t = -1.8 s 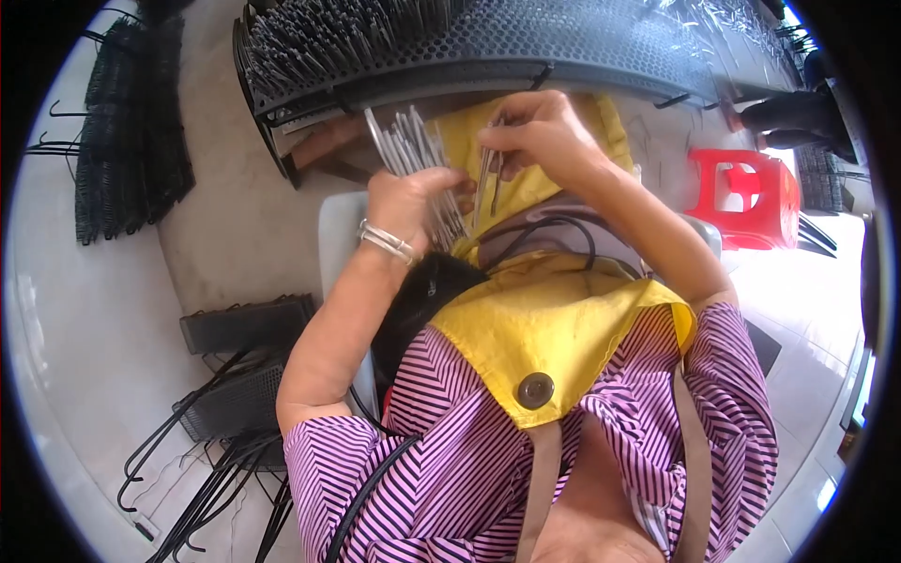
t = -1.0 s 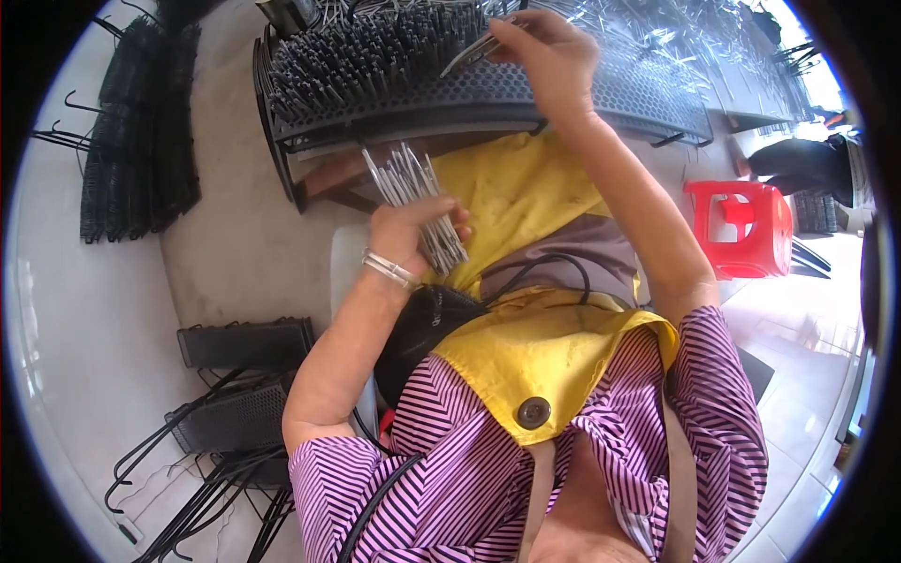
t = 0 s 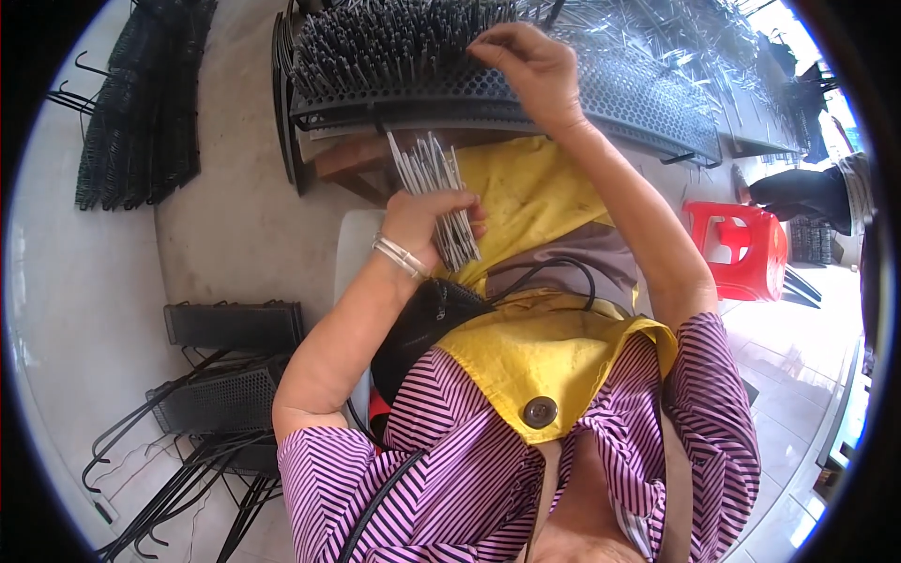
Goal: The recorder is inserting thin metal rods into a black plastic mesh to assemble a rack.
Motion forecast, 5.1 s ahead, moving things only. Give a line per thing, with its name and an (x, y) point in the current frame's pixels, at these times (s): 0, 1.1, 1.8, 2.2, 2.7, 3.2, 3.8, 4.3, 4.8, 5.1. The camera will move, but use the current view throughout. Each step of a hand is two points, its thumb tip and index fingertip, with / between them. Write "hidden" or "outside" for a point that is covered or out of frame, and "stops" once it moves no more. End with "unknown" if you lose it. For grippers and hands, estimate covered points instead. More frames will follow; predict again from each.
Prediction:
few thin metal rods: hidden hidden (500, 183) (525, 68) (523, 39) hidden hidden hidden hidden hidden
right hand: (479, 46)/(484, 37) (487, 71)/(499, 61) (500, 161)/(501, 167) (565, 44)/(563, 44) (537, 29)/(539, 31) (494, 44)/(504, 41) (485, 37)/(493, 31) (468, 156)/(479, 157) (494, 163)/(499, 172) (494, 156)/(497, 160)

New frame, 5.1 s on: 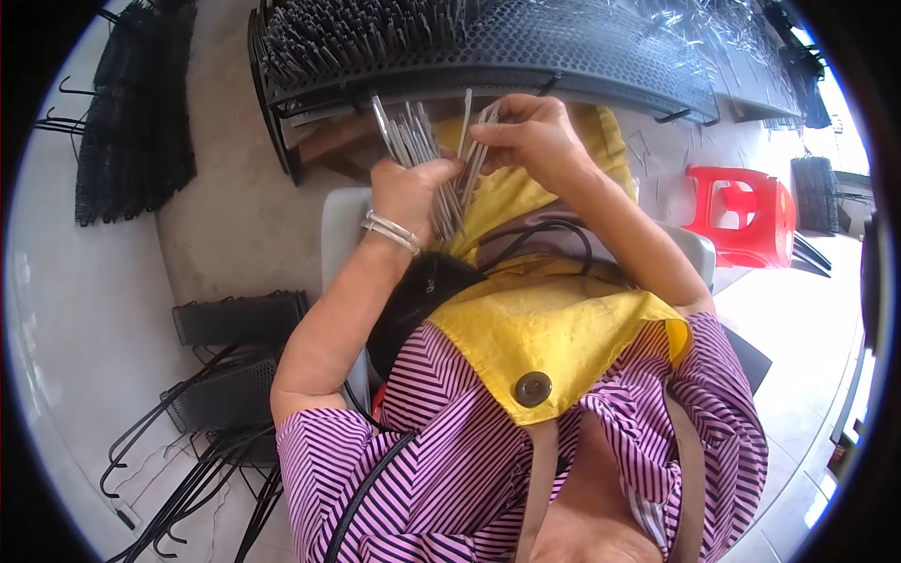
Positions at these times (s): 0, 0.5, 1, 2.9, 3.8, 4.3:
few thin metal rods: (474, 146) (482, 35) (471, 13) (443, 31) hidden hidden
left hand: (458, 162)/(454, 154) (441, 148)/(440, 149) (440, 149)/(441, 151) unknown
right hand: (476, 124)/(480, 128) (518, 10)/(518, 13) (479, 8)/(482, 0) (443, 7)/(445, 0) (449, 10)/(457, 7) (453, 50)/(463, 42)

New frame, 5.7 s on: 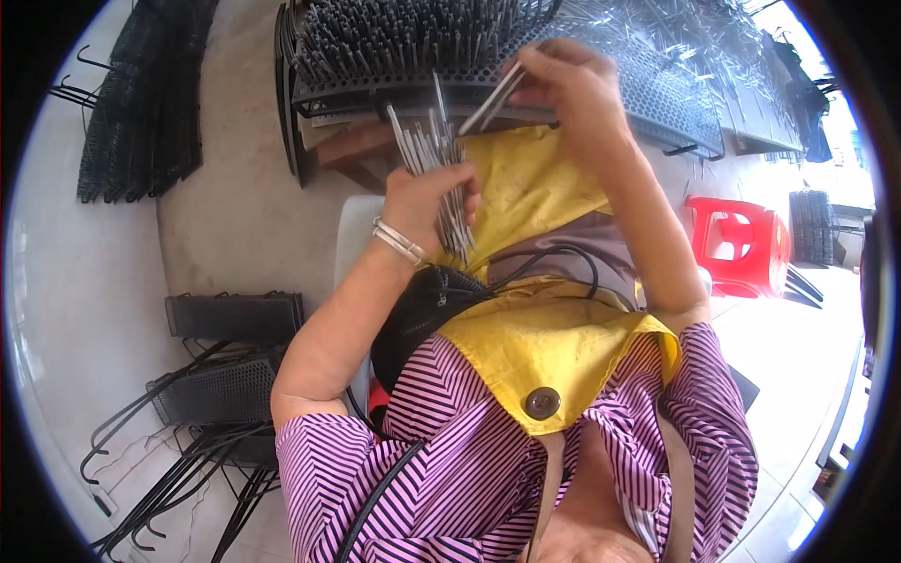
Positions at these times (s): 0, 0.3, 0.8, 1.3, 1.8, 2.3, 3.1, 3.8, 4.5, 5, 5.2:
bundle of thin metal rods: (439, 177) (450, 180) (459, 179) (454, 176) (454, 176) (454, 172) (441, 178) stops
few thin metal rods: (494, 96) (480, 47) (440, 38) hidden hidden hidden hidden hidden hidden hidden hidden
thin metal rod: (441, 110) (458, 115) (477, 119) (473, 120) (475, 110) (471, 105) (473, 35) hidden hidden hidden hidden
few thin metal rods: hidden hidden hidden hidden hidden hidden hidden hidden (485, 150) (487, 48) (481, 43)
left hand: (468, 165)/(471, 170) (484, 175)/(481, 179) (491, 176)/(490, 179) (484, 170)/(486, 168) (484, 168)/(485, 158) (487, 168)/(485, 150) (465, 164)/(470, 157) (466, 168)/(464, 169) stops
right hand: (528, 51)/(520, 58) (524, 18)/(521, 19) (442, 33)/(454, 31) (433, 32)/(441, 26) (416, 28)/(419, 26) (465, 76)/(483, 62) (492, 12)/outside (457, 40)/(451, 32) (491, 108)/(491, 110) (516, 15)/(515, 23) (501, 14)/(501, 20)

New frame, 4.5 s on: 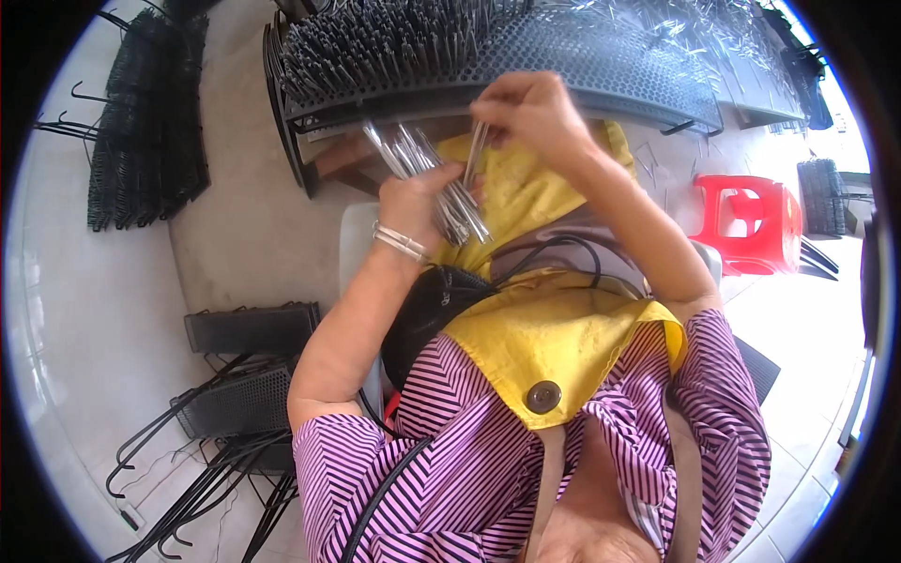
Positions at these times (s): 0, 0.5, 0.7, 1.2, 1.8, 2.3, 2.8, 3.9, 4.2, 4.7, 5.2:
few thin metal rods: (476, 148) (465, 47) (458, 42) hidden hidden hidden hidden hidden hidden hidden hidden
few thin metal rods: hidden hidden hidden hidden hidden (480, 133) (494, 121) (481, 158) (511, 99) (501, 44) (498, 32)
left hand: (457, 165)/(458, 162) (454, 162)/(455, 163) (457, 163)/(456, 165) (458, 159)/(457, 162) (461, 155)/(463, 156) (479, 168)/(484, 166) (481, 174)/(482, 177) (476, 175)/(466, 163) (445, 160)/(442, 154) (444, 162)/(451, 155) (449, 165)/(456, 157)
right hand: (477, 105)/(478, 107) (489, 10)/(490, 18) (474, 11)/(475, 17) (443, 31)/(456, 30) (431, 93)/(450, 88) (479, 106)/(478, 118) (505, 88)/(507, 100) (475, 134)/(484, 143) (529, 62)/(527, 73) (523, 14)/(523, 21) (505, 14)/(506, 15)

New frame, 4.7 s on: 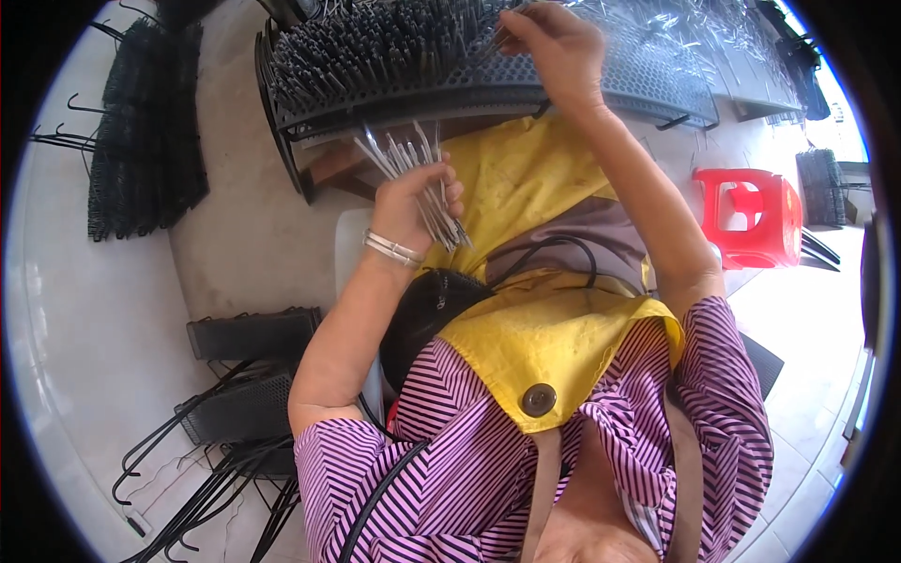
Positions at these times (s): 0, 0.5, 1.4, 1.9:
right hand: (511, 14)/(511, 21) (493, 15)/(494, 15) (466, 37)/(459, 22) (464, 32)/(459, 27)

